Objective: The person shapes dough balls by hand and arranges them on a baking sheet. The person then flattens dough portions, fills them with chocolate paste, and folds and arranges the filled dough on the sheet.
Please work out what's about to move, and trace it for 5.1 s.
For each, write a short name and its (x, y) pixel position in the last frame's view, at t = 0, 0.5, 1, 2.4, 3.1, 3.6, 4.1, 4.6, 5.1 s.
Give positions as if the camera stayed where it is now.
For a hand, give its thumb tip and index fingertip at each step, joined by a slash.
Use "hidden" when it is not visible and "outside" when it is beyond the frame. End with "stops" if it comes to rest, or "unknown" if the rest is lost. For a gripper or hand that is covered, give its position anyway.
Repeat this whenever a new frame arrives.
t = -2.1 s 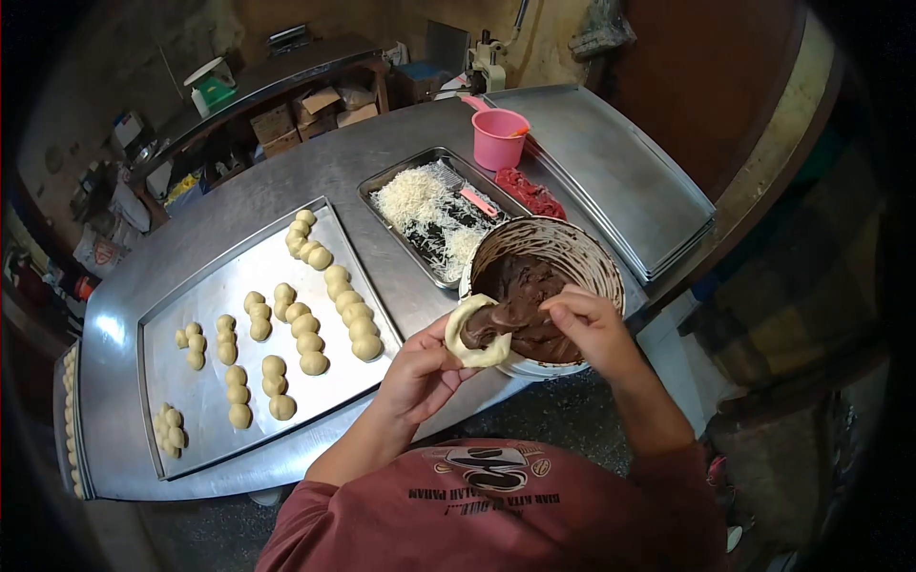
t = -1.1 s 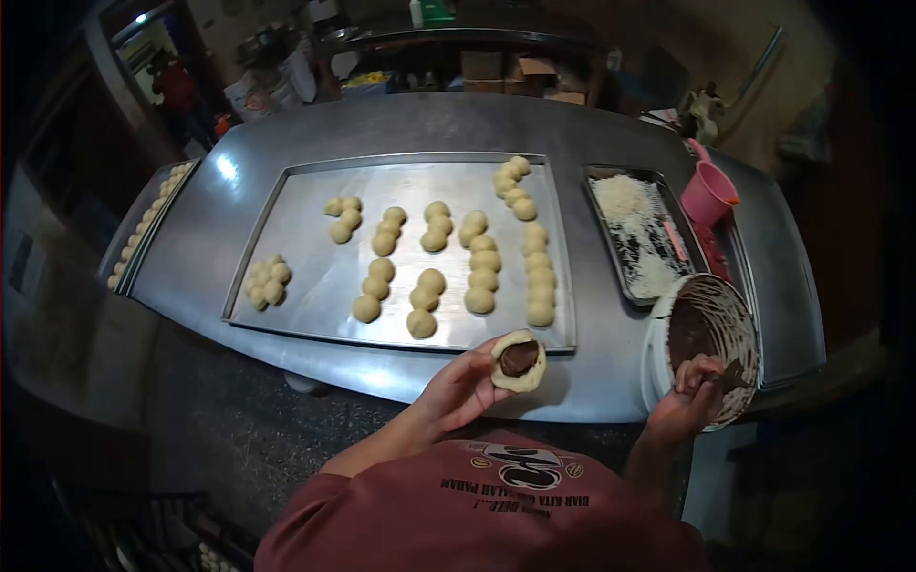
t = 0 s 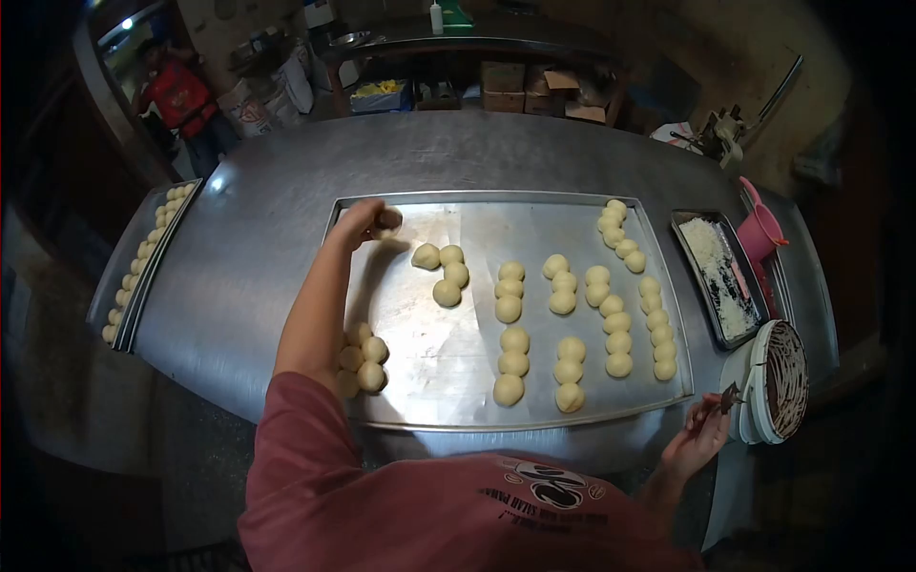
metal spoon: (726, 400) (716, 384) (653, 367) hidden (723, 390) (700, 371) (651, 411) (721, 362) (706, 347)
dough ball: (426, 257) (433, 256) (464, 291) (701, 393) (699, 412) (629, 412) (629, 408) (615, 407) (446, 298)
left hand: (383, 202)/(392, 198) (427, 263)/(436, 254) (467, 300)/(474, 286) (722, 396)/(715, 377) (708, 423)/(709, 415) (637, 441)/(640, 408) (630, 448)/(641, 403) (616, 442)/(627, 399) (436, 278)/(449, 278)
right hand: (717, 410)/(711, 397) (704, 396)/(703, 381) (658, 396)/(661, 369) (776, 366)/(776, 366) (732, 400)/(737, 385) (703, 387)/(694, 380) (675, 410)/(675, 405) (732, 371)/(723, 368) (717, 358)/(708, 356)

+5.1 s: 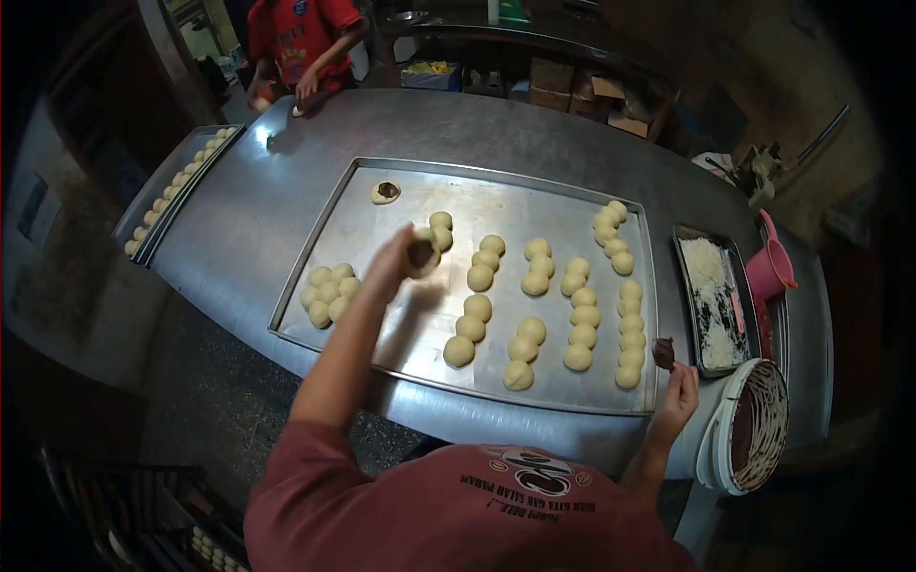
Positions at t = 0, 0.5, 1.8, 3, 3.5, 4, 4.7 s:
metal spoon: (666, 356) (669, 355) (739, 373) (715, 426) (690, 366) (639, 368) (655, 363)
dough ball: (421, 253) (365, 224) stops
dough ball: (428, 252) (428, 252) (627, 412) (671, 402) (554, 354) (425, 184) hidden
dough ball: (442, 239) (442, 239) (442, 239) (442, 239) (442, 239) (442, 239) (447, 171)
dough ball: (441, 222) (441, 222) (441, 222) (441, 222) (441, 222) (441, 222) (450, 152)
left hand: (408, 229)/(424, 234) (422, 217)/(402, 205) (617, 415)/(629, 404) (661, 431)/(683, 396) (549, 370)/(564, 345) (440, 158)/(435, 163) (450, 176)/(454, 164)
right hand: (674, 371)/(666, 366) (677, 369)/(668, 366) (737, 417)/(745, 396) (728, 434)/(720, 431) (692, 383)/(682, 381) (648, 384)/(633, 387) (659, 380)/(646, 384)

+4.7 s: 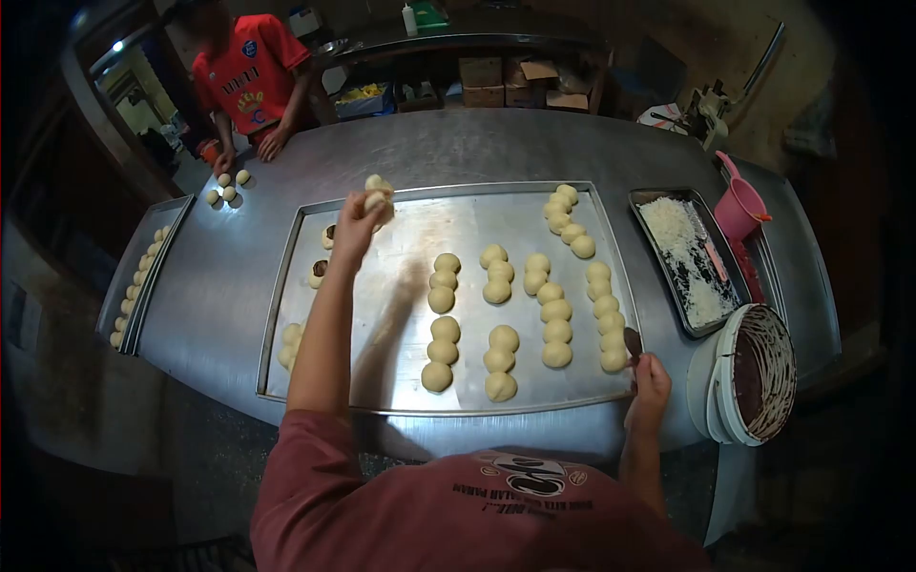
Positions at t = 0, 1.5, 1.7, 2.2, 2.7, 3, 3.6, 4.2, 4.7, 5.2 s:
metal spoon: (633, 345) (810, 344) (794, 351) (762, 363) (628, 359) (570, 323) (539, 311) (597, 331) (602, 327) (583, 350)
dough ball: (378, 206) (577, 354) (577, 356) (584, 361) (621, 383) (559, 400) (463, 374) (401, 299) (370, 259) (370, 259)
dough ball: (376, 186) (415, 261) (415, 261) (415, 261) (415, 261) (415, 261) (415, 261) (415, 261) (408, 238) (491, 358)
left hand: (382, 210)/(385, 197) (595, 359)/(596, 338) (596, 353)/(594, 339) (611, 359)/(605, 343) (632, 397)/(637, 387) (542, 408)/(554, 399) (434, 402)/(449, 362) (404, 231)/(386, 228) (393, 231)/(405, 222) (479, 337)/(499, 328)
right hand: (641, 361)/(629, 368) (814, 387)/(817, 365) (775, 352)/(773, 352) (775, 363)/(770, 368) (650, 376)/(648, 354) (575, 364)/(566, 350) (562, 329)/(560, 324) (610, 349)/(603, 348) (613, 347)/(604, 346) (599, 364)/(589, 363)

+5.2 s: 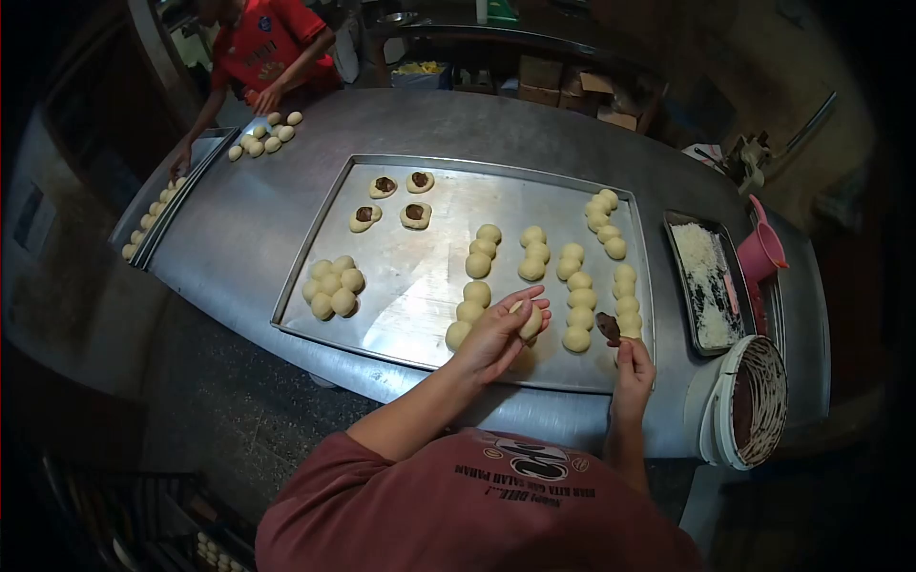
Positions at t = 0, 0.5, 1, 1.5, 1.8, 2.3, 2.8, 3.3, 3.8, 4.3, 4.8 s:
metal spoon: (610, 330) (616, 348) (787, 381) (751, 395) (735, 400) (770, 360) (654, 318) (569, 321) (618, 333) (631, 328) (640, 328)
dough ball: (527, 319) (598, 365) (589, 366) (598, 375) (601, 370) (644, 382) (609, 382) (524, 355) (414, 307) stops
left hand: (523, 295)/(539, 293) (612, 361)/(621, 358) (593, 373)/(596, 353) (600, 371)/(604, 354) (605, 359)/(614, 358) (652, 369)/(651, 370) (596, 374)/(609, 371) (504, 382)/(526, 339) (411, 275)/(412, 274) (475, 258)/(469, 241) (509, 228)/(504, 223)
right hand: (623, 346)/(613, 344) (625, 344)/(634, 330) (784, 407)/(782, 392) (753, 380)/(753, 384) (751, 400)/(747, 406) (763, 402)/(765, 387) (653, 349)/(647, 336) (596, 333)/(597, 329) (630, 345)/(619, 346) (640, 341)/(629, 342) (648, 341)/(638, 341)

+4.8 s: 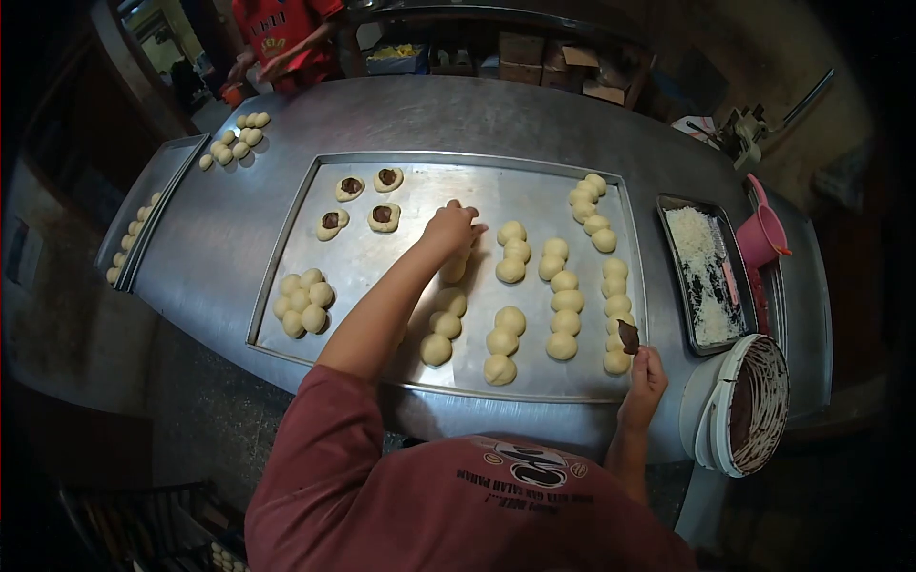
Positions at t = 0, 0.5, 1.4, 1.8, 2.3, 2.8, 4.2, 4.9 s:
metal spoon: (630, 339) (630, 325) (638, 341) (637, 336) (640, 330) (644, 324) (747, 399) (762, 391)
dough ball: (462, 234) (462, 234) (462, 234) (462, 234) (465, 235) (422, 128) (602, 395) (610, 390)
left hand: (482, 228)/(478, 222) (326, 382)/(372, 370) (417, 473)/(391, 443) (377, 439)/(305, 431) (475, 219)/(465, 212) (426, 128)/(426, 118) (596, 418)/(613, 390) (611, 424)/(628, 384)
right hand: (638, 354)/(628, 353) (636, 343)/(622, 345) (646, 359)/(630, 357) (645, 354)/(629, 355) (645, 349)/(633, 350) (650, 342)/(638, 342) (736, 426)/(736, 408) (752, 371)/(753, 374)

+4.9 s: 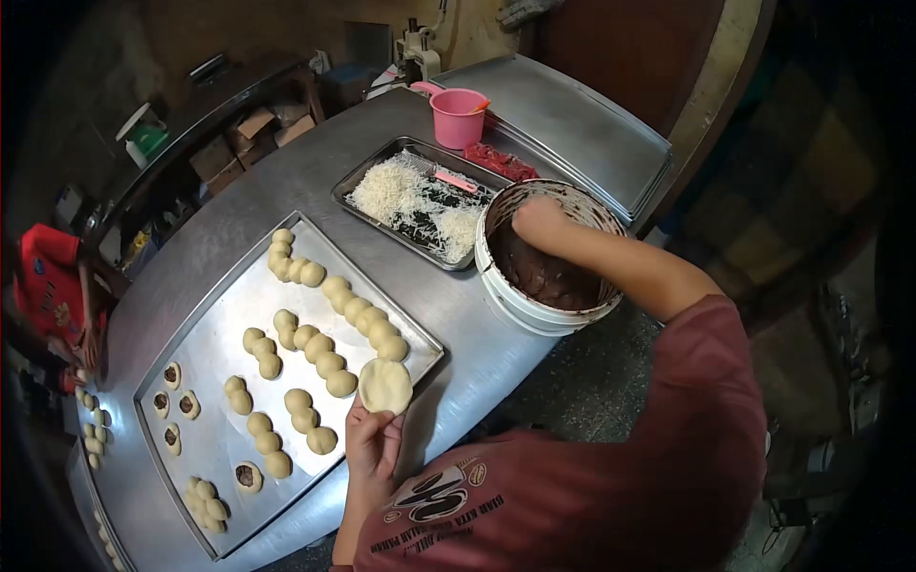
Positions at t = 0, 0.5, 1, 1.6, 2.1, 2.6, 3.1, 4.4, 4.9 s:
metal spoon: (523, 242) (540, 222) (369, 385) (299, 375) (327, 352) (305, 359) (323, 345) (324, 350) (320, 352)
dough ball: (248, 476) (248, 476) (248, 476) (248, 476) (248, 476) (248, 476) (248, 476) (245, 477) (186, 446)
dough ball: (385, 386) (388, 363) (367, 380) (196, 416) (190, 371) stops
left hand: (389, 418)/(377, 375) (389, 397)/(381, 351) (358, 427)/(351, 379) (169, 416)/(186, 407) (160, 351)/(160, 353) (149, 396)/(153, 405) (166, 370)/(163, 357) (231, 474)/(232, 472) (174, 435)/(176, 436)
right hand: (525, 225)/(532, 224) (562, 217)/(555, 223) (405, 368)/(398, 367) (313, 378)/(311, 381) (342, 359)/(342, 363) (317, 361)/(318, 365) (335, 351)/(335, 356) stops

